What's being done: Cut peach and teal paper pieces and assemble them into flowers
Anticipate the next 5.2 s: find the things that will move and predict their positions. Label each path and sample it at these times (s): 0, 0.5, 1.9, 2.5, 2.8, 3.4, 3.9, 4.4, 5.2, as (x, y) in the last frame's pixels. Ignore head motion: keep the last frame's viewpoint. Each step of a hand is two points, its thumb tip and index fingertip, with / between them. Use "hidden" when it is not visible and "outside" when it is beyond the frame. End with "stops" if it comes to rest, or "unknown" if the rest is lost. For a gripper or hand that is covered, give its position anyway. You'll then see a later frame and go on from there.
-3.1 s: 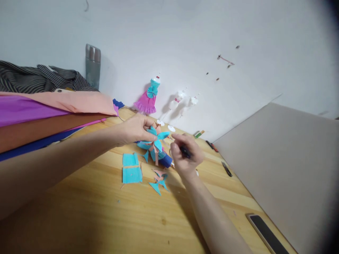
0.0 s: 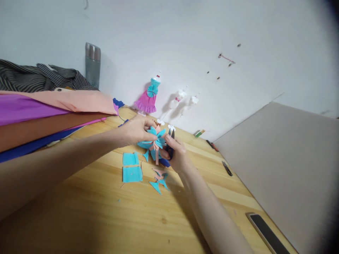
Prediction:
blue thread snips: (171, 141) (175, 139) (187, 134) (184, 134) (182, 135) (189, 132) (176, 137) (177, 135) (180, 136)
left hand: (159, 140)/(161, 136) (154, 132)/(156, 128) (162, 144)/(164, 141) (160, 142)/(163, 139) (160, 142)/(163, 139) (160, 141)/(164, 137) (160, 135)/(162, 131) stops
right hand: (166, 135)/(166, 147) (167, 135)/(162, 139) (170, 135)/(172, 140) (169, 137)/(172, 139) (168, 138)/(171, 138) (174, 131)/(175, 136) (161, 138)/(166, 145) (165, 133)/(168, 142) (165, 134)/(173, 143)

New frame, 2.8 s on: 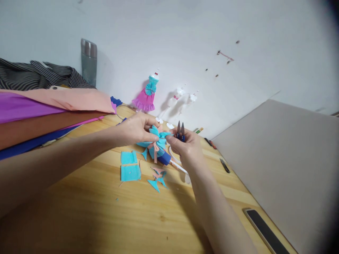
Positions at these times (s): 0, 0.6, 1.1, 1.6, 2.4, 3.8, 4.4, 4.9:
teal and peach paper flower: (159, 138) (159, 137) (157, 131) (158, 131) (158, 132) (158, 134) (158, 140) (156, 141)
blue thread snips: (180, 133) (187, 130) (174, 135) (175, 133) (178, 134) (182, 133) (180, 134) hidden
left hand: (158, 140)/(161, 138) (158, 139)/(162, 136) (158, 134)/(160, 129) (158, 135)/(160, 130) (158, 134)/(160, 130) (159, 138)/(158, 137) (157, 141)/(155, 141) (156, 143)/(155, 142)
right hand: (166, 136)/(169, 137) (172, 129)/(173, 135) (159, 137)/(164, 144) (163, 132)/(166, 141) (163, 132)/(171, 141) (164, 133)/(165, 135) (162, 136)/(166, 139) unknown

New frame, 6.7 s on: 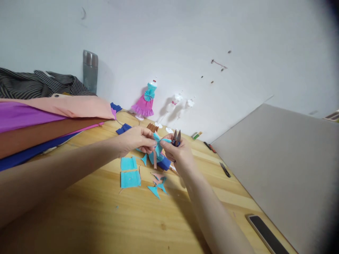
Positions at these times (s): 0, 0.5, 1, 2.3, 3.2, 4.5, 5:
teal and peach paper flower: (158, 143) (158, 143) (159, 142) (156, 142) (157, 144) (154, 130) (154, 131)
blue thread snips: (176, 139) (175, 139) (176, 139) (175, 141) (177, 140) (142, 161) (150, 175)
bunch of peach and teal paper scraps: (159, 181) (159, 181) (159, 181) (159, 181) (159, 181) hidden (153, 191)
teal triangular paper scrap: (154, 190) (154, 190) (154, 190) (154, 190) (154, 190) (154, 190) (155, 198)
left hand: (159, 145)/(155, 145) (160, 145)/(156, 144) (162, 145)/(157, 144) (154, 144)/(152, 146) (154, 149)/(152, 147) (149, 131)/(148, 131) (149, 134)/(148, 132)
right hand: (159, 141)/(165, 144) (159, 142)/(164, 144) (159, 142)/(165, 144) (156, 143)/(162, 145) (160, 142)/(163, 145) (146, 165)/(139, 159) (144, 180)/(142, 170)

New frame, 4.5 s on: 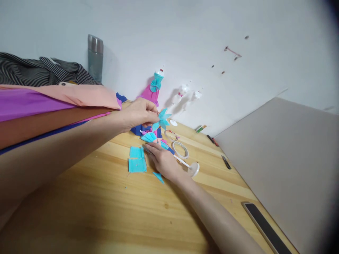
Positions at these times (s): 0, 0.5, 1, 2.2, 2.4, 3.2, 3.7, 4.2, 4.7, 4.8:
teal and peach paper flower: (162, 119) (162, 121) (162, 121) (163, 117) (163, 117) (163, 118) (159, 120) (157, 116) (155, 113) (155, 113)
blue thread snips: (148, 150) (155, 162) (176, 177) (177, 157) (181, 147) (193, 164) (153, 158) (158, 160) (170, 171) (185, 177)
bunch of peach and teal paper scraps: hidden (159, 176) (174, 184) (201, 185) (205, 186) stops
teal triangular paper scrap: (158, 176) (160, 182) hidden hidden (208, 195) stops
left hand: (156, 120)/(156, 120) (157, 124)/(156, 121) (157, 124)/(156, 122) (158, 119)/(156, 118) (159, 119)/(156, 118) (157, 121)/(156, 119) (155, 122)/(149, 120) (153, 119)/(148, 118) (152, 116)/(146, 115) (150, 116)/(145, 114)
right hand: (152, 153)/(144, 148) (149, 167)/(147, 158) (172, 174)/(172, 178) (181, 162)/(178, 157) (184, 150)/(182, 150) (190, 163)/(186, 165) (151, 160)/(150, 156) (162, 162)/(159, 159) (163, 162)/(165, 161) (172, 166)/(175, 165)

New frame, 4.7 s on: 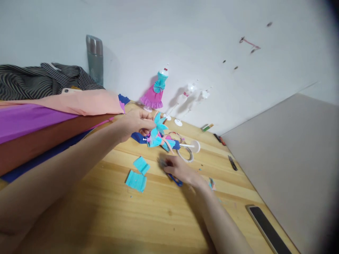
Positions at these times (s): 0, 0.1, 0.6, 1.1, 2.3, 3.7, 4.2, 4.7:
teal and peach paper flower: (158, 126) (158, 125) (160, 135) (161, 139) (170, 144) (167, 145) (162, 142) (154, 147)
blue thread snips: (174, 179) (189, 185) (158, 170) (165, 175) stops
left hand: (155, 128)/(149, 128) (153, 127)/(148, 127) (157, 138)/(152, 137) (160, 140)/(154, 140) (148, 159)/(150, 158) unknown
right hand: (167, 168)/(169, 168) (176, 172)/(179, 172) (161, 169)/(162, 170) (173, 154)/(168, 146) (172, 141)/(174, 143) (171, 143)/(171, 145) (164, 145)/(165, 148) (163, 149)/(158, 146)

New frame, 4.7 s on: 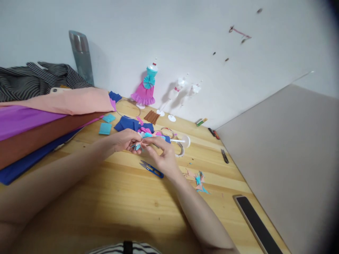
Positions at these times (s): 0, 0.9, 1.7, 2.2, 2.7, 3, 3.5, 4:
teal and peach paper flower: (140, 144) (146, 148) (149, 154) (149, 154) (147, 156) stops
bunch of peach and teal paper scraps: (197, 180) (178, 173) outside hidden hidden hidden hidden hidden
left hand: (145, 143)/(144, 145) (149, 148)/(147, 153) (152, 153)/(147, 155) (151, 153)/(145, 159) (151, 153)/(147, 160) (148, 153)/(144, 159) stops
right hand: (147, 145)/(143, 143) (170, 177)/(171, 165) outside unknown

